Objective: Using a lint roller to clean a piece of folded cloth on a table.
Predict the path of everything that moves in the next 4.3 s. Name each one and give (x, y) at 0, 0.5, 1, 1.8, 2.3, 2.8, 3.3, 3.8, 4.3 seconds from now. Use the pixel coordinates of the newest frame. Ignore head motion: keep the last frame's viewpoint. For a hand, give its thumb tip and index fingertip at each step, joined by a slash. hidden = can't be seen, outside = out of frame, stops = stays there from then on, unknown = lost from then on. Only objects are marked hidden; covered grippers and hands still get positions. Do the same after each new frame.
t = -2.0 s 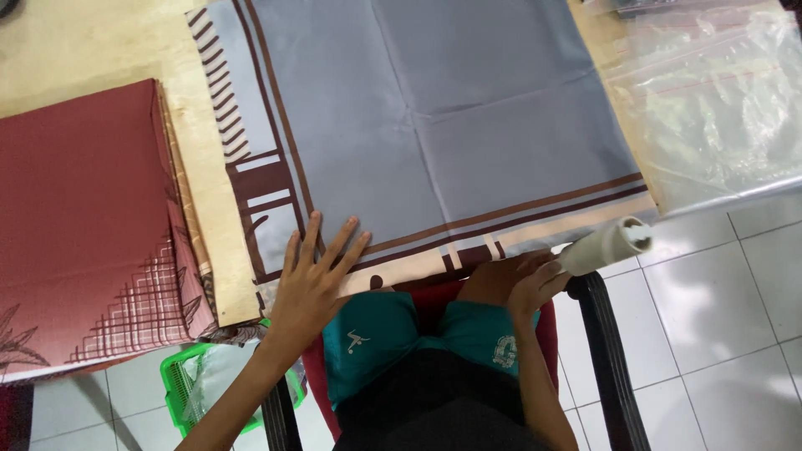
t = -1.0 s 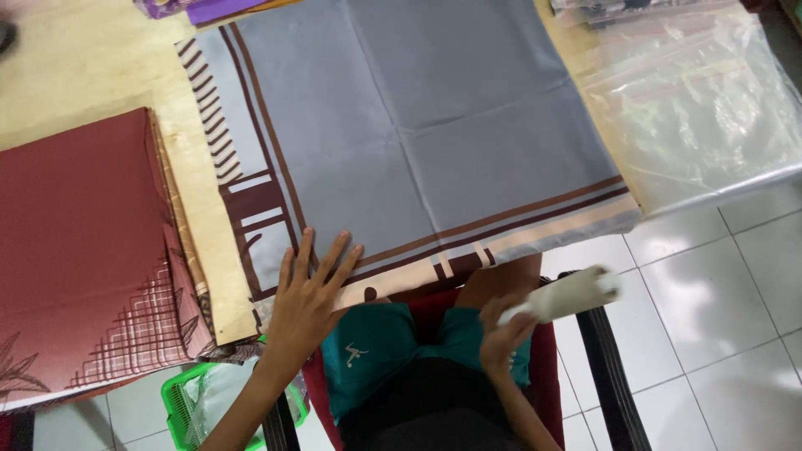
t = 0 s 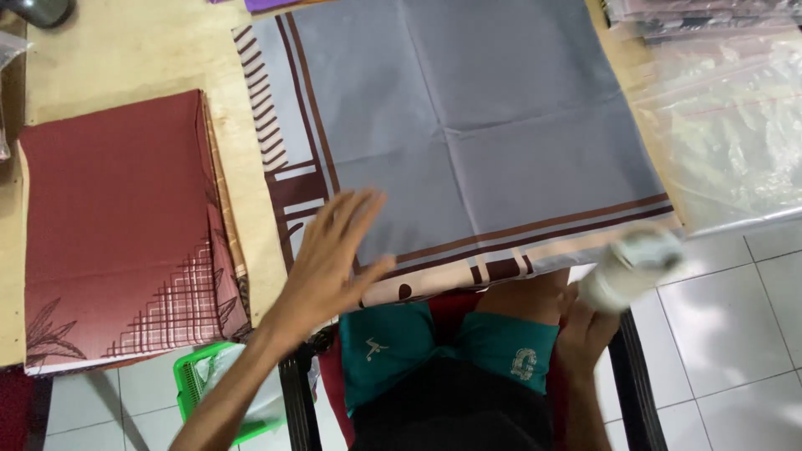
white lint roller: (624, 274) (455, 180) (462, 304) (606, 273) (646, 279) (549, 289) (629, 269) (593, 280) (513, 181)
left hand: (397, 266)/(387, 197) (432, 141)/(444, 106) (433, 137)/(442, 100) (440, 267)/(503, 251) (461, 283)/(501, 251) (503, 303)/(536, 237) (473, 272)/(534, 240) (500, 206)/(497, 135) (485, 202)/(471, 113)
right hand: (580, 291)/(565, 300) (496, 197)/(496, 186) (507, 317)/(501, 295) (551, 277)/(563, 273) (600, 282)/(600, 274) (510, 315)/(521, 308) (553, 280)/(572, 272) (570, 307)/(570, 287) (537, 231)/(540, 218)

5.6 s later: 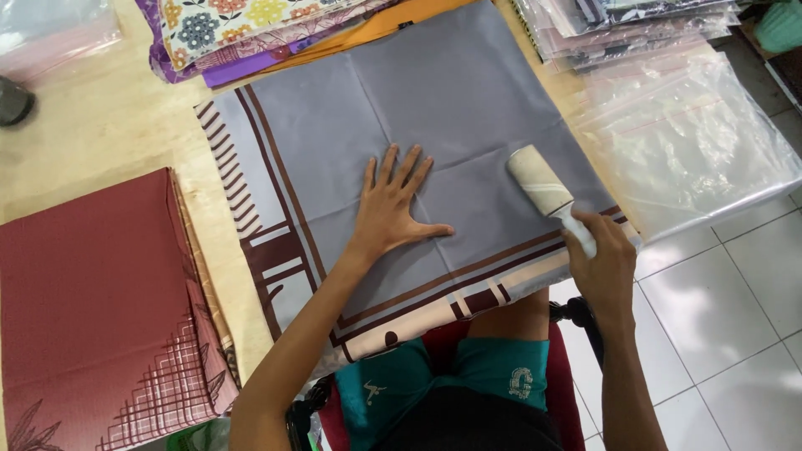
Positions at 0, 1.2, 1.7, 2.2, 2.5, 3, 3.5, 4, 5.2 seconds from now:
white lint roller: (544, 187) (572, 164) (586, 166) (582, 213) (506, 329) (610, 271) (462, 221) (354, 359) (338, 381)
left hand: (454, 237)/(431, 158) (454, 235)/(431, 159) (454, 235)/(430, 159) (452, 237)/(430, 157) (492, 319)/(497, 229) (460, 305)/(504, 263) (319, 182)/(314, 147) (311, 186)/(310, 152) (308, 185)/(309, 153)
right hand: (565, 230)/(572, 213) (590, 207)/(597, 191) (593, 213)/(605, 198) (582, 269)/(595, 253) (501, 344)/(502, 338) (568, 291)/(563, 281) (475, 267)/(478, 271) (406, 336)/(382, 326) (384, 375)/(375, 352)

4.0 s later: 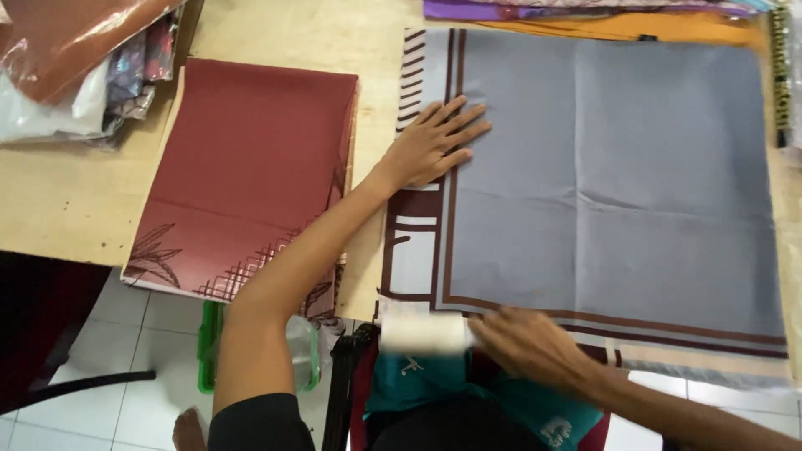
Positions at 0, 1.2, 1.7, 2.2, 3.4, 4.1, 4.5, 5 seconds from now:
white lint roller: (430, 332) (414, 345) (447, 369) (470, 347) (642, 374) (705, 384) (741, 450) (701, 318)
left hand: (471, 155)/(491, 123) (473, 154)/(490, 123) (448, 314)/(470, 266) (438, 354)/(474, 300) (545, 344)/(615, 338) (550, 342)/(614, 335) (607, 322)/(630, 254) (592, 309)/(616, 230)
right hand: (488, 339)/(472, 317) (460, 364)/(459, 339) (459, 389)/(457, 382) (486, 347)/(485, 339) (583, 352)/(591, 346) (619, 355)/(629, 354) (664, 429)/(663, 409) (685, 376)/(699, 370)

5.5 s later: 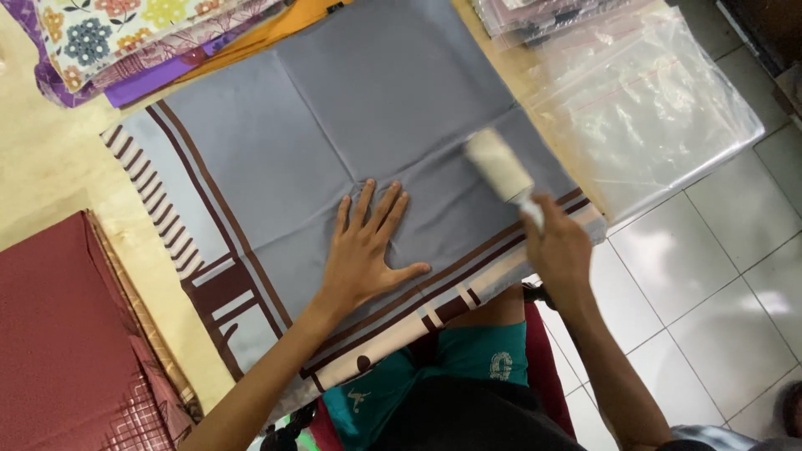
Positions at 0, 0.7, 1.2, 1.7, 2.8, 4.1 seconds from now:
white lint roller: (504, 170) (529, 154) (513, 165) (563, 148) (611, 183) (586, 173)
grey cloth with brown striped border: (357, 185) (357, 185) (357, 185) (357, 185) (364, 198) (374, 216)
left hand: (433, 272)/(408, 194) (433, 272)/(408, 193) (435, 274)/(408, 195) (434, 272)/(409, 195) (296, 314)/(236, 275) (251, 397)/(180, 388)
right hand: (522, 217)/(530, 203) (544, 205)/(550, 188) (538, 213)/(544, 196) (565, 207)/(581, 189) (589, 217)/(597, 232) (586, 223)/(593, 237)

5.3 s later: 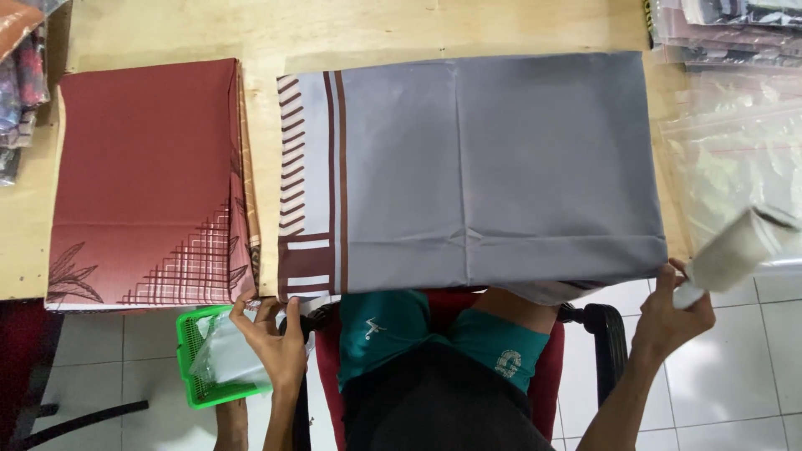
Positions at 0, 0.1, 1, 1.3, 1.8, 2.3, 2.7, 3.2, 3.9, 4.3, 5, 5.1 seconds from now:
white lint roller: (729, 254) (711, 239) (733, 271) (727, 258) (652, 237) (520, 243) (640, 241) (659, 238) (586, 179) (532, 113) (641, 99) (662, 89)
left hand: (293, 302)/(255, 295) (293, 303)/(258, 299) (299, 311)/(263, 300) (296, 313)/(259, 303) (387, 214)/(364, 172) (480, 279)/(492, 185) (480, 285)/(492, 185) (481, 284)/(491, 184) (478, 197)/(484, 141) (474, 142)/(469, 85) stops
right hand: (667, 269)/(666, 265) (662, 265)/(662, 267) (665, 286)/(671, 297) (659, 280)/(667, 287) (607, 293)/(624, 288) (534, 300)/(542, 294) (619, 293)/(637, 293) (637, 288)/(654, 288) (583, 238)/(598, 231) (536, 160)/(542, 148) (633, 142)/(646, 134) (643, 137)/(660, 127)

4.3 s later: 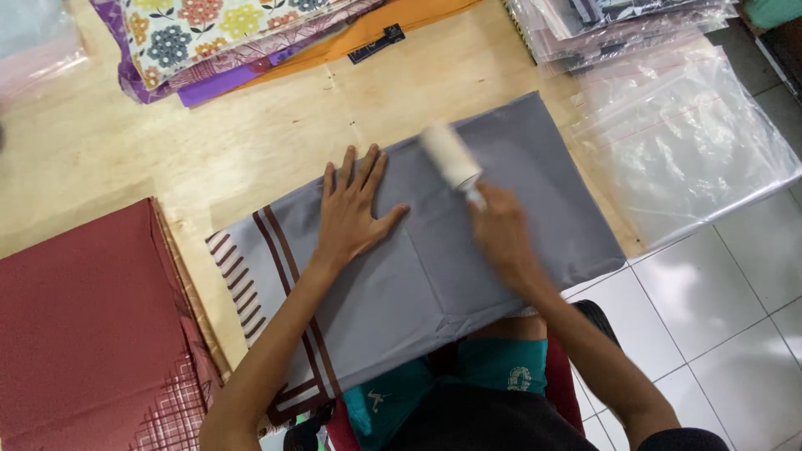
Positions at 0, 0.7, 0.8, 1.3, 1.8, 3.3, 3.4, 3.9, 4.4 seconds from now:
white lint roller: (454, 160) (544, 120) (557, 110) (519, 116) (425, 173) (504, 241) (412, 270) (301, 368) (299, 347)
left hand: (411, 208)/(387, 156) (411, 207)/(387, 154) (411, 207)/(387, 154) (411, 206)/(387, 153) (407, 212)/(375, 163) (334, 285)/(306, 248) (275, 267)/(262, 238) (247, 315)/(218, 277) (323, 401)/(303, 387)
right hand: (473, 201)/(474, 188) (551, 159)/(560, 149) (558, 156)/(569, 144) (525, 154)/(534, 143) (451, 212)/(457, 200) (522, 305)/(533, 283) (461, 319)/(463, 294) (353, 360)/(341, 348) (347, 328)/(341, 324)

